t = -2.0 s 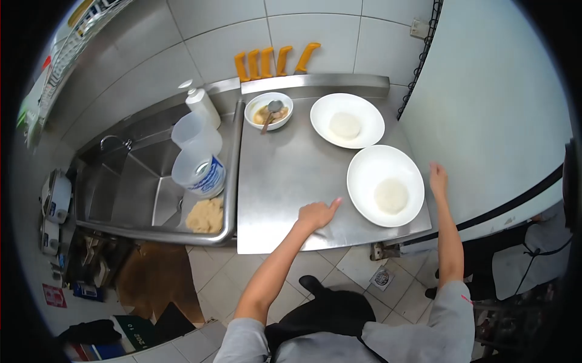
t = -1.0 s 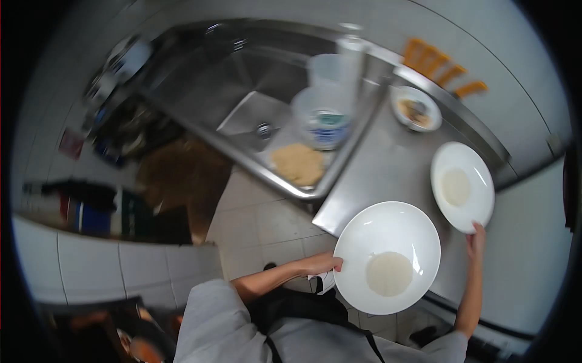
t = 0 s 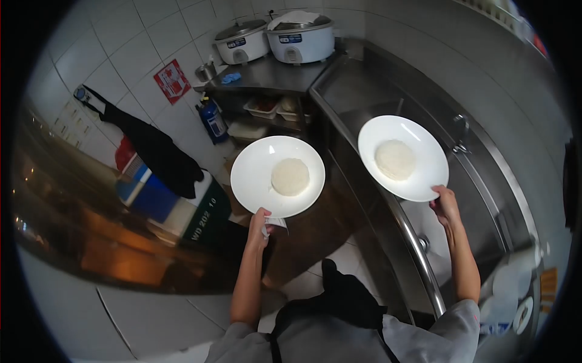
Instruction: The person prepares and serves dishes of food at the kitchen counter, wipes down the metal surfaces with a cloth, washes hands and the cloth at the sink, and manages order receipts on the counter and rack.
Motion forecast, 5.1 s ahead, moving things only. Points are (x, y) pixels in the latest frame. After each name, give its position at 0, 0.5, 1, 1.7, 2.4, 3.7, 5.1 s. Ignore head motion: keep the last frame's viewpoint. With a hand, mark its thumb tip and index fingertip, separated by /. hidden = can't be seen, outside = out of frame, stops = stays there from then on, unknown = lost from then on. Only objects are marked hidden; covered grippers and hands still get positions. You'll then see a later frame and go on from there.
white paper order receipt: (275, 224) (258, 110) (261, 89) (240, 198) outside hidden hidden
round white plate of rice: (277, 176) (251, 79) (250, 61) (237, 69) hidden hidden hidden
round white plate of rice: (403, 158) (312, 76) (293, 62) (280, 65) hidden hidden hidden
left hand: (267, 210)/(270, 212) (251, 103)/(251, 106) (255, 84)/(255, 87) (245, 204)/(229, 199) outside unknown
right hand: (434, 186)/(433, 190) (333, 96)/(330, 98) (313, 83)/(311, 87) (243, 196)/(235, 185) outside unknown

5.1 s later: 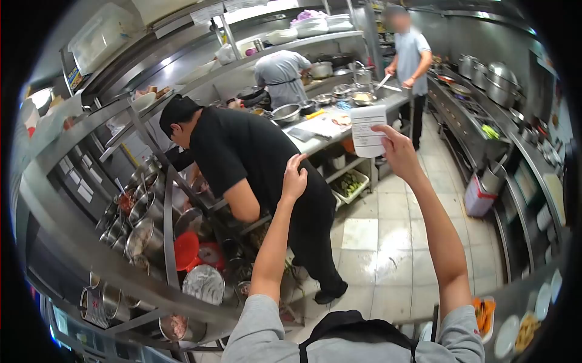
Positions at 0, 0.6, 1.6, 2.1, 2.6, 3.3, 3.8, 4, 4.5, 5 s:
white paper order receipt: (369, 131) (253, 42) (178, 29) hidden hidden hidden hidden hidden hidden hidden
square white dish of orange glazed chicken: (484, 318) (484, 318) (484, 318) (484, 318) (484, 318) (477, 322) (468, 344) (465, 355) hidden hidden
left hand: (303, 169)/(304, 155) (310, 116)/(292, 106) (298, 112)/(283, 122) (286, 117)/(270, 118) (337, 146)/(327, 140) (495, 301)/(489, 310) (477, 319)/(472, 326) (469, 331)/(466, 337) unknown
right hand: (385, 139)/(375, 129) (262, 43)/(256, 40) (182, 27)/(179, 24) (211, 36)/(205, 31) (338, 104)/(335, 111) (456, 352)/(452, 351) outside outside unknown

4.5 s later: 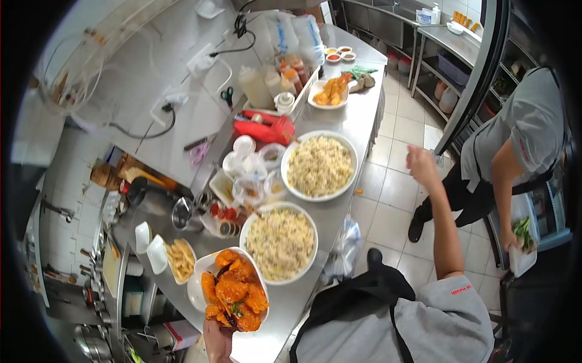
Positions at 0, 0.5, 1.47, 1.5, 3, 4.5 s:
square white dish of orange glazed chicken: (233, 289) (315, 132) (384, 59) (386, 59) (400, 53) (389, 61)
brown wiping cloth: (362, 83) (359, 84) hidden hidden hidden (391, 82)
left hand: (214, 315)/(224, 306) (292, 173)/(302, 168) (375, 74)/(376, 73) (376, 73)/(377, 73) (394, 66)/(391, 65) (392, 77)/(390, 75)
right hand: (409, 153)/(407, 154) (365, 82)/(361, 77) (397, 51)/(386, 57) (398, 51)/(387, 57) (390, 44)/(385, 47) (393, 65)/(390, 67)

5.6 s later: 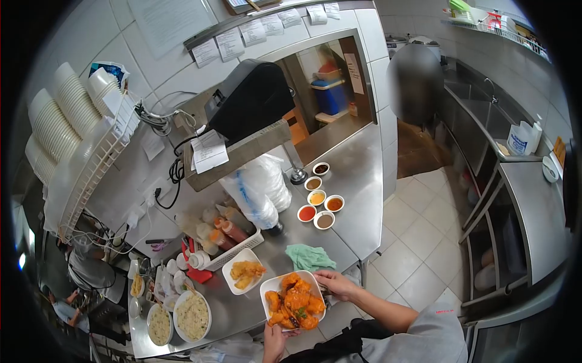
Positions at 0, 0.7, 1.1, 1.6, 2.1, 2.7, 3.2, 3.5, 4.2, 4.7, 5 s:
square white dish of orange glazed chicken: (293, 300) (316, 296) (302, 309) (247, 343) outside outside outside outside outside outside (143, 350)
brown wiping cloth: (326, 289) (333, 267) (315, 266) (293, 264) (297, 267) stops
wooden clothespin: hidden hidden hidden hidden hidden hidden (269, 330) (230, 350) (209, 348) (150, 357) (132, 336)
left hand: (277, 323)/(283, 317) (296, 317)/(302, 309) (282, 326)/(291, 319) (241, 362)/(246, 356) outside outside outside outside outside outside (148, 358)/(149, 354)
right hand: (315, 277)/(309, 278) (332, 262)/(326, 266) (303, 282)/(299, 281) (288, 275)/(287, 269) (305, 313)/(305, 307) (272, 324)/(271, 317) (275, 334)/(276, 337) (238, 353)/(245, 351) (217, 334)/(229, 337) (257, 307)/(258, 304) (261, 318)/(267, 319)

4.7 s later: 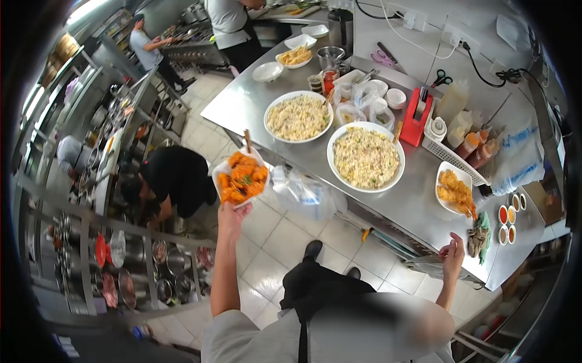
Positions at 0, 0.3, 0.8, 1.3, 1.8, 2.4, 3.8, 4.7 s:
square white dish of orange glazed chicken: (242, 177) (231, 118) (247, 104) stops
square white dish of pale fried strips: (294, 57) (294, 57) (294, 57) (294, 57) (294, 57) (289, 47) (454, 223) (491, 283)
brown wiping cloth: (476, 240) (476, 240) (476, 240) (476, 240) (476, 240) (476, 240) (480, 252) (489, 291)
wooden clothespin: (247, 140) (233, 93) (244, 85) stops
left hand: (231, 201)/(239, 193) (229, 132)/(233, 128) (239, 117)/(246, 120) (267, 49)/(266, 52) (276, 52)/(275, 56) (274, 48)/(277, 50) (424, 215)/(431, 212) (478, 284)/(475, 280)
right hand: (454, 240)/(450, 235) (447, 252)/(441, 253) (443, 254)/(436, 258) (432, 292)/(439, 291) (374, 341)/(373, 344) (396, 311)/(398, 315) (479, 258)/(479, 256) (496, 293)/(494, 286)

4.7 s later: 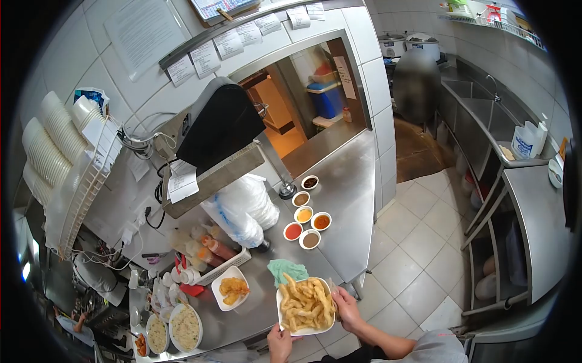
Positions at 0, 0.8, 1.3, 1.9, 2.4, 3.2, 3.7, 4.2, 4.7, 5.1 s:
square white dish of pale fried strips: (306, 305) (318, 306) (327, 315) (289, 309) (292, 310) (296, 307) (292, 305) (298, 306) (308, 311) (318, 310)
brown wiping cloth: (335, 295) (352, 301) (293, 305) (325, 317) (326, 303) (328, 297) (323, 289) (323, 280) hidden hidden
left hand: (288, 325)/(289, 322) (293, 322)/(296, 316) (298, 331)/(303, 322) (272, 332)/(273, 324) (275, 332)/(276, 325) (283, 331)/(279, 321) (278, 330)/(274, 320) (283, 330)/(277, 319) (286, 332)/(284, 319) (293, 329)/(293, 315)
right hand: (334, 292)/(328, 290) (342, 281)/(331, 287) (319, 284)/(303, 290) (312, 305)/(300, 311) (314, 287)/(304, 293) (318, 282)/(307, 289) (321, 287)/(314, 290) (323, 284)/(319, 287) (319, 286)/(308, 292) unknown

